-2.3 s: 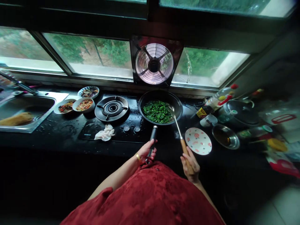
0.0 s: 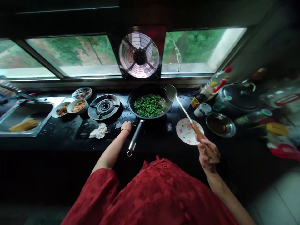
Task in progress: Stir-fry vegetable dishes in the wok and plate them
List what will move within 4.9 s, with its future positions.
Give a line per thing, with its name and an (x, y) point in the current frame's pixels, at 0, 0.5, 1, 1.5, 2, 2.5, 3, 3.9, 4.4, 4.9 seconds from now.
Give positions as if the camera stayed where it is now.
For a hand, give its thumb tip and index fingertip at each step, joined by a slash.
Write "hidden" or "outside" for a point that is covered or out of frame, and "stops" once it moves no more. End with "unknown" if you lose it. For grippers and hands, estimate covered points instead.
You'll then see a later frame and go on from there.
metal ladle with wooden handle: (191, 122) (203, 106) (182, 92) (177, 90) (175, 103) (159, 110) (161, 107) (155, 100) (171, 93) (160, 110)
white plate with pink peach pattern: (189, 131) (189, 131) (189, 136) (131, 132) (115, 133) (118, 127) stops
stir-fried leafy greens: (149, 105) (149, 105) (149, 105) (149, 105) (146, 107) (146, 99) (146, 101) (145, 105) (146, 105) (140, 102)
left hand: (132, 125)/(130, 124) (176, 139)/(171, 134) (180, 142)/(176, 135) (115, 138)/(121, 131) (101, 138)/(105, 133) (104, 133)/(108, 128) (103, 133)/(107, 128) stops
right hand: (198, 143)/(200, 140) (214, 122)/(214, 119) (187, 97)/(186, 94) (188, 91)/(186, 91) (186, 91)/(185, 95) (167, 110)/(168, 110) (172, 104)/(173, 105) (168, 108)/(163, 106) (184, 91)/(183, 89) (175, 112)/(175, 110)

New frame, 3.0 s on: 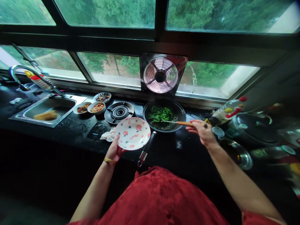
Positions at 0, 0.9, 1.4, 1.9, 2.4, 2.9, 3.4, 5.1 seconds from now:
metal ladle with wooden handle: (178, 122) (175, 115) (189, 112) (175, 125) (169, 126) (172, 127) (181, 123) (185, 114)
white plate with pink peach pattern: (132, 133) (132, 134) (131, 134) (131, 134) (133, 131) (136, 126) (143, 117) (162, 113)
stir-fried leafy greens: (161, 114) (160, 118) (161, 118) (154, 114) (158, 112) (160, 109) (164, 101) (164, 111)
left hand: (120, 136)/(123, 132) (121, 136)/(123, 133) (120, 137)/(121, 133) (120, 137)/(121, 133) (121, 134)/(122, 130) (126, 125)/(125, 124) (135, 115)/(132, 114) (153, 109)/(152, 110)
right hand: (190, 122)/(190, 123) (186, 125)/(181, 122) (203, 112)/(201, 110) (190, 130)/(190, 128) (175, 132)/(176, 133) (177, 137)/(176, 136) (188, 136)/(187, 133) (208, 124)/(197, 117)

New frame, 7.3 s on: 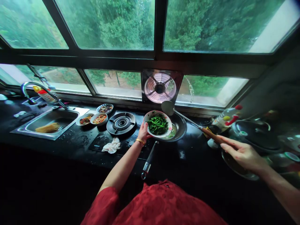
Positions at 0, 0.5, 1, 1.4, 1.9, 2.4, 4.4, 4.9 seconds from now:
metal ladle with wooden handle: (199, 127) (192, 132) (187, 125) (184, 120) (195, 121) (184, 137) (192, 126) (193, 105)
white plate with pink peach pattern: (157, 124) (155, 124) (136, 127) (131, 129) (133, 129) (132, 132) (160, 123) (165, 126)
stir-fried leafy greens: (157, 124) (155, 125) (137, 128) (132, 131) (134, 131) (133, 133) (161, 121) (165, 124)
left hand: (147, 123)/(147, 121) (143, 123)/(145, 123) (123, 130)/(126, 127) (119, 133)/(121, 129) (120, 132)/(124, 130) (119, 135)/(123, 132) (150, 120)/(151, 119) (154, 123)/(155, 122)
right hand: (220, 144)/(216, 137) (213, 146)/(207, 137) (196, 131)/(195, 130) (196, 127)/(193, 122) (209, 124)/(207, 123) (197, 138)/(198, 141) (209, 132)/(211, 136) (204, 90)/(224, 87)

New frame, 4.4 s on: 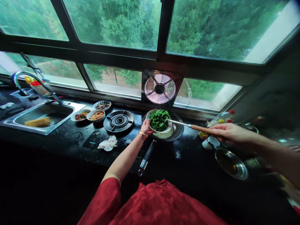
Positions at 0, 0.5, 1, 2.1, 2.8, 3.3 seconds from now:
metal ladle with wooden handle: (191, 126) (193, 106) (183, 88) (182, 122) (182, 117) (186, 134)
white plate with pink peach pattern: (159, 122) (163, 125) (160, 125) (132, 127) (132, 127) (131, 130)
stir-fried leafy greens: (159, 121) (163, 124) (160, 123) (132, 128) (132, 128) (132, 130)
left hand: (149, 119)/(150, 118) (153, 122)/(154, 121) (150, 120)/(152, 121) (119, 130)/(123, 129) (119, 131)/(124, 129) (118, 133)/(121, 131)
right hand: (206, 131)/(208, 135) (204, 91)/(222, 90) (199, 73)/(201, 70) (191, 123)/(190, 125) (196, 122)/(194, 119) (196, 135)/(195, 137)

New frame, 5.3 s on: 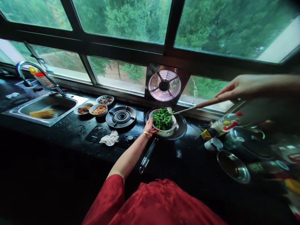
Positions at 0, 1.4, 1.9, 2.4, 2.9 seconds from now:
metal ladle with wooden handle: (195, 108) (190, 123) (195, 119) (200, 135) hidden
white plate with pink peach pattern: (163, 121) (156, 122) (151, 122) (135, 127) (133, 130)
stir-fried leafy greens: (163, 119) (156, 122) (150, 122) (136, 127) (133, 130)
left hand: (152, 117)/(153, 118) (142, 119)/(147, 120) (136, 120)/(142, 121) (121, 128)/(126, 127) (119, 132)/(124, 130)
right hand: (212, 97)/(220, 100) (206, 131)/(202, 130) (219, 133)/(215, 127) (214, 138)/(213, 138) unknown

